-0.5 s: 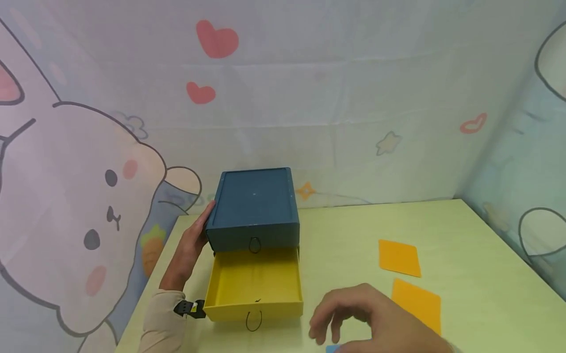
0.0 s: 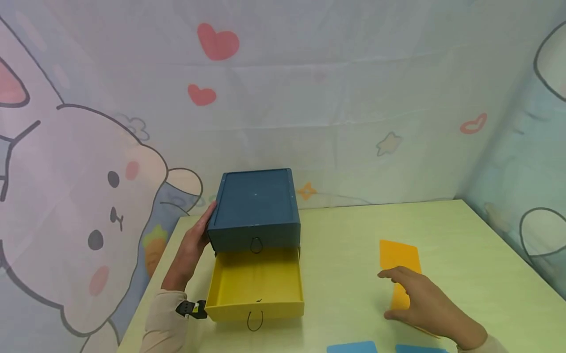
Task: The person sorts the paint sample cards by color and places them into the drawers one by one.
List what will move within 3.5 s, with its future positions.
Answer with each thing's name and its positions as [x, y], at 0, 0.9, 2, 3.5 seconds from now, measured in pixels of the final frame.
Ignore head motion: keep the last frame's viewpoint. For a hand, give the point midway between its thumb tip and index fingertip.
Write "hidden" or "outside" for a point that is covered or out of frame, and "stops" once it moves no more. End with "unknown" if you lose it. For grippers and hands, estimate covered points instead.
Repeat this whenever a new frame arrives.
orange paint sample card: [412, 306] [414, 310] [388, 291] [291, 279]
right hand: [372, 288] [399, 305] [374, 292] [291, 283]

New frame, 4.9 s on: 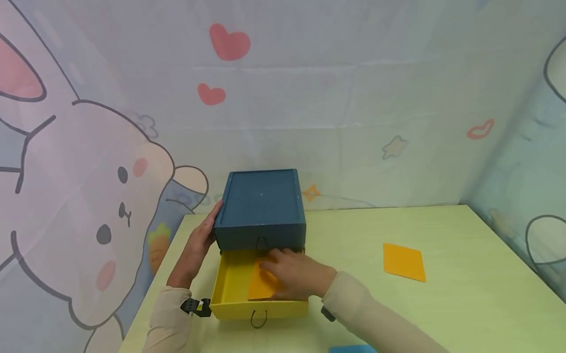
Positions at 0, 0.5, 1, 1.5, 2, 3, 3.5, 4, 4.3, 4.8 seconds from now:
orange paint sample card: [404, 262] [404, 262] [404, 262] [404, 262] [404, 262] [405, 268] [394, 263] [356, 256] [331, 262] [299, 279]
right hand: [265, 277] [263, 275] [280, 267] [347, 226] [381, 249] [392, 261] [381, 258] [345, 253] [322, 262] [294, 277]

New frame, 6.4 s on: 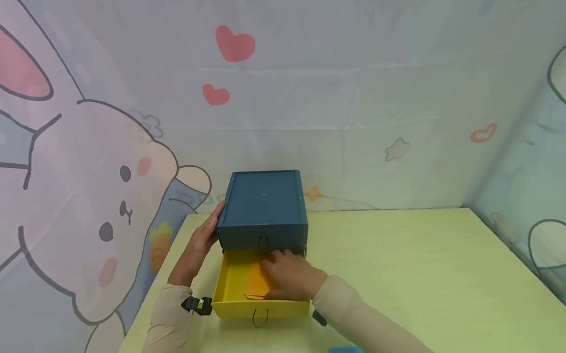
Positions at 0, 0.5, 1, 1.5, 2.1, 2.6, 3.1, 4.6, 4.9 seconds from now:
yellow middle drawer: [261, 286] [261, 286] [261, 286] [261, 286] [262, 287] [264, 275] [264, 263] stops
right hand: [264, 278] [262, 276] [259, 269] [252, 330] [255, 310] [257, 290] [258, 269] [261, 276] [262, 276]

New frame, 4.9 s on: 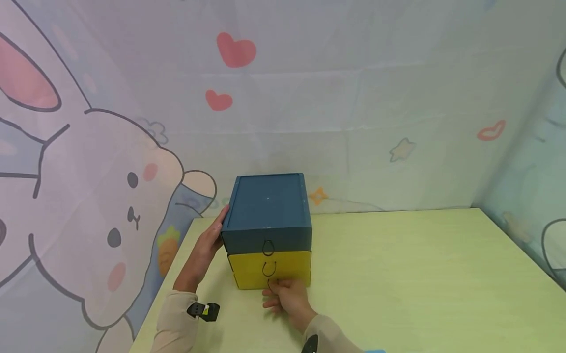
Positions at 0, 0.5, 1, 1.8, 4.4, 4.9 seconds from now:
yellow bottom drawer: [271, 280] [271, 281] [271, 281] [271, 294] [269, 311] [269, 311]
right hand: [267, 279] [268, 280] [269, 281] [267, 303] unknown

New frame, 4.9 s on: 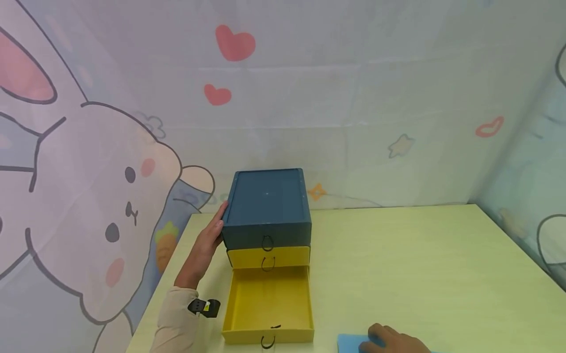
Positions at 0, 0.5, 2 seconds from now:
blue paint sample card: [363, 346] [340, 332] [279, 305]
right hand: [352, 352] [328, 337] [277, 300]

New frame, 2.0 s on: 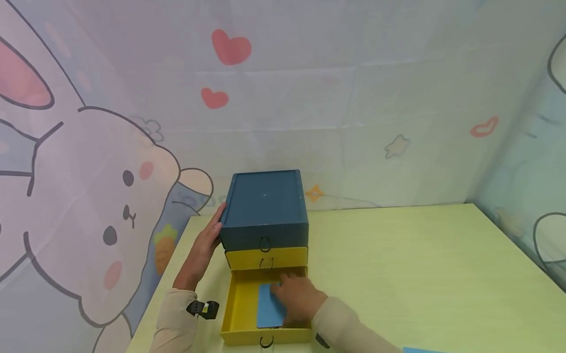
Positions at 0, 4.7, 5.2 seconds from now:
blue paint sample card: [422, 351] [423, 349] [398, 339]
right hand: [276, 301] [408, 352] [381, 340]

